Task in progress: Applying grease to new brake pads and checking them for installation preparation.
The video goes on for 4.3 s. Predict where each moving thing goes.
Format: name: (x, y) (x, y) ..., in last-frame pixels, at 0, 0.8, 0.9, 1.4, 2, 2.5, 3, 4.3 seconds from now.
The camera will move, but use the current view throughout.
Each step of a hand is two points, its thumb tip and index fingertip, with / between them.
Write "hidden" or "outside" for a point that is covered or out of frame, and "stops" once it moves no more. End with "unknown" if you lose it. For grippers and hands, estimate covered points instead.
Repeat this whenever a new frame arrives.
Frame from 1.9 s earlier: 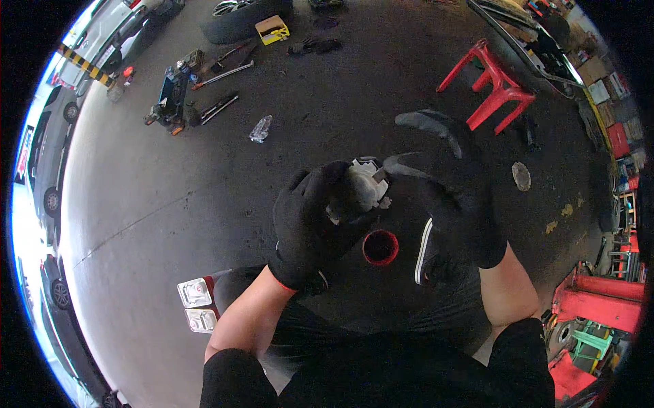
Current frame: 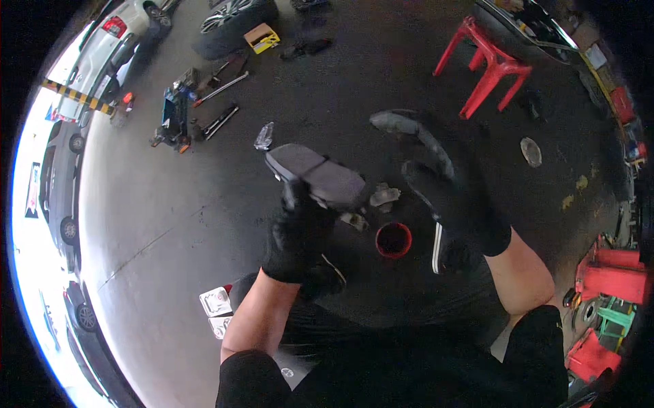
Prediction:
new dark gray brake pad: (317, 175) (288, 166) (289, 165) (294, 160) (290, 151) (294, 151) (294, 155) (309, 158)
left hand: (314, 191)/(321, 160) (273, 171)/(295, 159) (268, 168)/(293, 157) (265, 163)/(296, 156) (262, 152)/(293, 144) (263, 156)/(293, 149) (270, 156)/(294, 145) (287, 152)/(316, 152)
right hand: (408, 168)/(381, 124) (362, 206)/(339, 157) (361, 209)/(337, 164) (364, 205)/(337, 159) (397, 240)/(400, 235) (384, 246)/(384, 242) (390, 245)/(387, 243) (383, 183)/(361, 162)

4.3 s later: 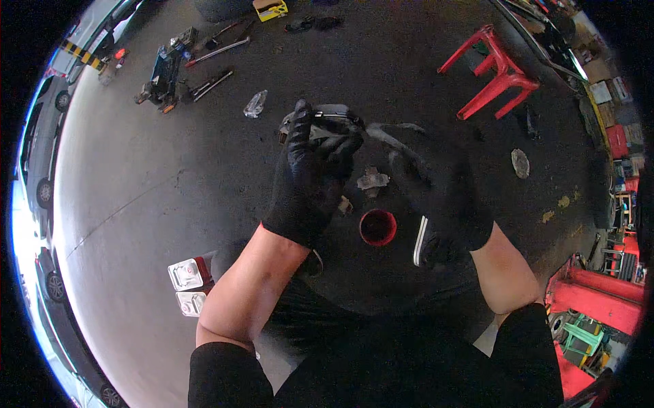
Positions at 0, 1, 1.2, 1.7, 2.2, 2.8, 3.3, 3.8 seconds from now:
new dark gray brake pad: (322, 119) (317, 120) (316, 118) (319, 118) (334, 125) (372, 129) (290, 83) (289, 93)
left hand: (299, 109)/(331, 115) (305, 111)/(330, 109) (305, 110)/(332, 112) (297, 106)/(328, 114) (340, 125)/(348, 120) (371, 174)/(376, 137) (304, 132)/(303, 112) (298, 132)/(292, 121)
right hand: (402, 158)/(384, 131) (385, 172)/(372, 131) (385, 170)/(375, 127) (388, 166)/(378, 130) (385, 160)/(397, 96) (420, 158)/(413, 94) (382, 194)/(376, 178) (368, 238)/(365, 228)

